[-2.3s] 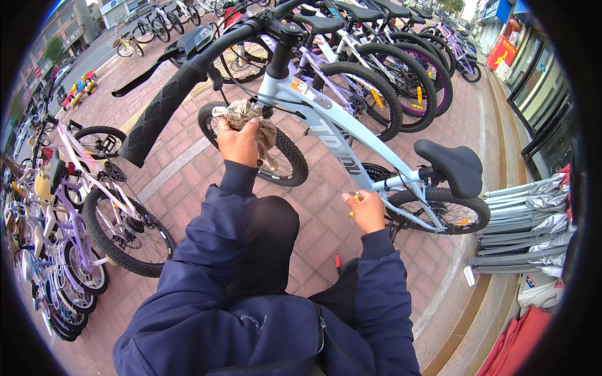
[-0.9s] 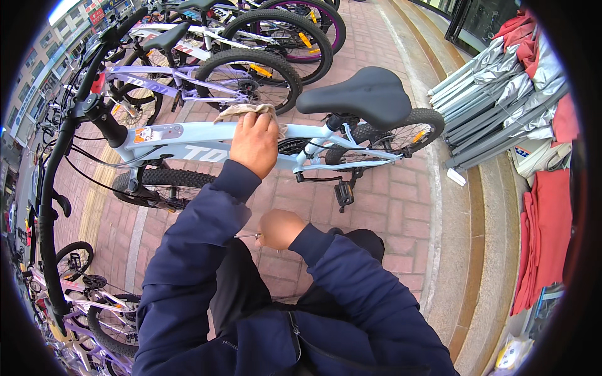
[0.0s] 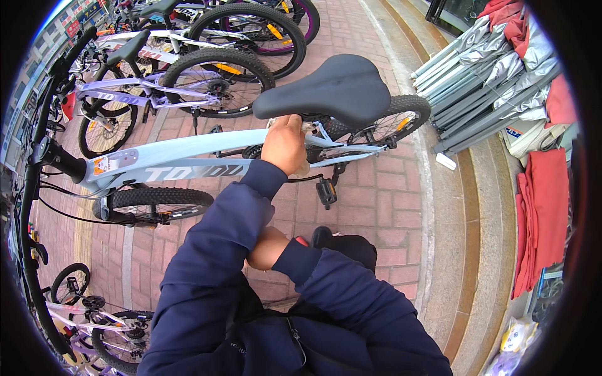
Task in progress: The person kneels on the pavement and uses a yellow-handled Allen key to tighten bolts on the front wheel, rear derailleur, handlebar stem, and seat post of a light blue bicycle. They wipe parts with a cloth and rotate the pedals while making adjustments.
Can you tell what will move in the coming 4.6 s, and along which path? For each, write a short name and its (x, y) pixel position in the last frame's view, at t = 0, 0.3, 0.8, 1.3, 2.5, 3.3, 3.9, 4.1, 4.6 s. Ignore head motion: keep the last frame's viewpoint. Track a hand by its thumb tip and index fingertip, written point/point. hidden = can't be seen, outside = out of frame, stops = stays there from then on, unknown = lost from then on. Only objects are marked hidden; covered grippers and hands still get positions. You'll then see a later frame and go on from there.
beige cloth: (303, 141) (287, 164) (315, 159) (307, 153) (254, 150) (167, 173) (172, 186) (192, 200) (152, 186)
yellow-handled Allen key: hidden hidden hidden hidden (240, 250) (241, 247) (247, 246) (248, 245) (253, 246)
left hand: (301, 133)/(301, 121) (282, 126)/(286, 114) (303, 125)/(299, 122) (311, 127)/(307, 117) (231, 119)/(237, 109) (160, 165)/(163, 136) (158, 189)/(157, 176) (185, 187)/(185, 186) (151, 181)/(144, 177)
right hand: (245, 260)/(247, 250) (249, 260)/(252, 249) (251, 251)/(249, 246) (248, 258)/(248, 247) (249, 253)/(256, 247) (252, 252)/(260, 246) (257, 253)/(264, 245) (257, 253)/(263, 244) (260, 254)/(269, 247)

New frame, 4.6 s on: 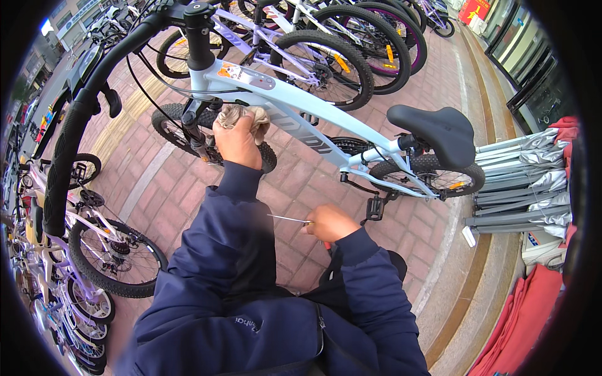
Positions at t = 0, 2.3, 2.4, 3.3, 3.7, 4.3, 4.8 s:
beige cloth: (246, 119) (270, 129) (270, 129) (272, 130) (272, 127) (272, 131) (271, 133)
yellow-handled Allen key: (301, 222) (290, 234) (291, 234) (363, 140) (359, 128) stops
left hand: (249, 115)/(242, 108) (265, 118)/(264, 111) (266, 120)/(264, 111) (268, 117)/(261, 108) (270, 126)/(264, 106) (267, 118)/(266, 111) (265, 120)/(265, 119)
right hand: (304, 231)/(313, 229) (297, 240)/(305, 237) (298, 239)/(305, 236) (340, 129)/(348, 140) (345, 118)/(349, 108) stops

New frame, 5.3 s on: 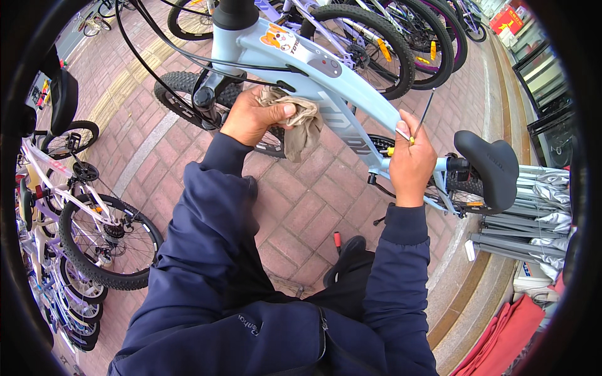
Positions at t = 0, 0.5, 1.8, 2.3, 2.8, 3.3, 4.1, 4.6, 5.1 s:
beige cloth: (299, 120) (329, 134) (329, 137) (355, 162) (310, 128) (322, 140) (252, 71) (273, 81) (276, 87)
yellow-handled Allen key: (412, 139) (411, 138) (408, 137) (409, 141) (405, 141) (420, 153) (418, 152) stops
left hand: (292, 107)/(294, 95) (327, 121)/(327, 115) (333, 127)/(329, 125) (356, 156)/(348, 160) (308, 109)/(305, 104) (320, 127)/(320, 119) (245, 84)/(230, 51) (273, 91)/(267, 59) (269, 107)/(269, 74)
right hand: (401, 122)/(403, 112) (400, 122)/(403, 112) (397, 124)/(400, 112) (401, 125)/(402, 117) (395, 128)/(399, 113) (409, 141)/(411, 128) stops

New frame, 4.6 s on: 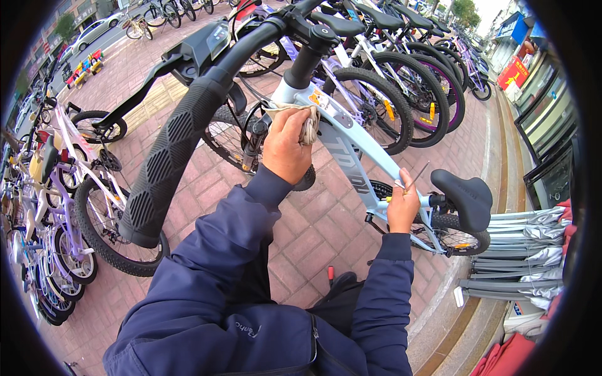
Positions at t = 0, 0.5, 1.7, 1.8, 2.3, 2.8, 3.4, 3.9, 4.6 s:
beige cloth: (306, 123) (307, 127) (245, 154) (259, 130) (276, 125) (250, 102) (220, 155) (240, 118) (312, 45)
yellow-handled Allen key: (405, 190) (404, 189) (405, 191) (406, 190) (405, 190) (403, 190) (403, 193) (444, 239) (454, 198)
left hand: (304, 130)/(305, 108) (299, 141)/(304, 117) (243, 158)/(241, 140) (256, 146)/(255, 125) (272, 128)/(266, 111) (181, 100)/(196, 75) (193, 167)/(185, 124) (250, 127)/(238, 81) (306, 49)/(317, 20)
right hand: (398, 182)/(401, 170) (397, 182)/(400, 170) (397, 183)/(401, 170) (397, 182)/(401, 170) (397, 183)/(401, 170) (396, 184)/(400, 170) (395, 186)/(400, 171) (445, 221)/(438, 209) (445, 184)/(445, 180)

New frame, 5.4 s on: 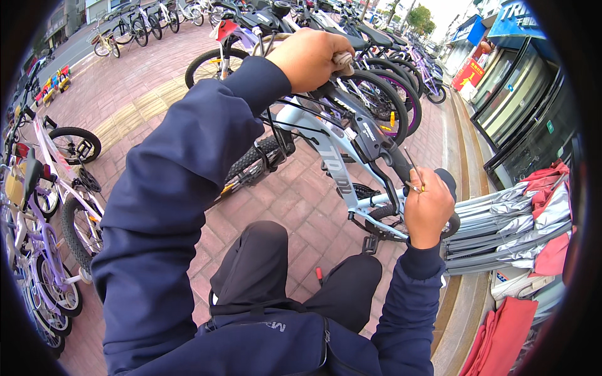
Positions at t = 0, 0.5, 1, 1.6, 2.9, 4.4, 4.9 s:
beige cloth: (341, 64) (407, 149) (380, 115) (388, 145) (288, 19) outside (256, 4)
light blue bicycle: (334, 164) (342, 172) (342, 171) (329, 129) (335, 163) stops
left hand: (347, 65)/(352, 57) (393, 147)/(410, 143) (378, 120)/(389, 114) (364, 186)/(397, 163) (275, 6)/(265, 9) outside outside

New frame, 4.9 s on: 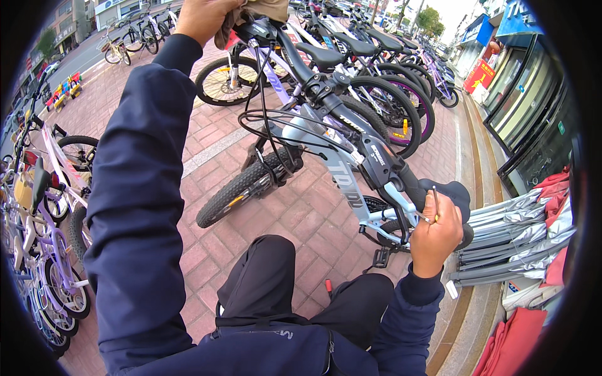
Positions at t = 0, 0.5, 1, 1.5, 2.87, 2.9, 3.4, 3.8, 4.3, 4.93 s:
beige cloth: (254, 12) (247, 20) (245, 81) (272, 129) (257, 154) (259, 152) (278, 171) (277, 187) (213, 198) (251, 240)
yellow-handled Allen key: (436, 216) (438, 213) (439, 214) (442, 215) (445, 220) (445, 220) (451, 222) (451, 224) (451, 222) (367, 260)
left hand: (233, 4)/(236, 4) (237, 35)/(240, 25) (248, 84)/(250, 75) (273, 138)/(272, 123) (257, 168)/(253, 151) (261, 166)/(257, 149) (278, 185)/(278, 167) (274, 194)/(273, 180) (210, 210)/(205, 196) (248, 236)/(247, 230)
right hand: (432, 196)/(432, 193) (434, 191)/(433, 194) (434, 193)/(433, 193) (435, 194)/(435, 192) (437, 197)/(439, 193) (438, 198)/(439, 193) (443, 198)/(444, 196) (444, 199)/(442, 198) (443, 196)/(442, 195) (358, 250)/(352, 248)

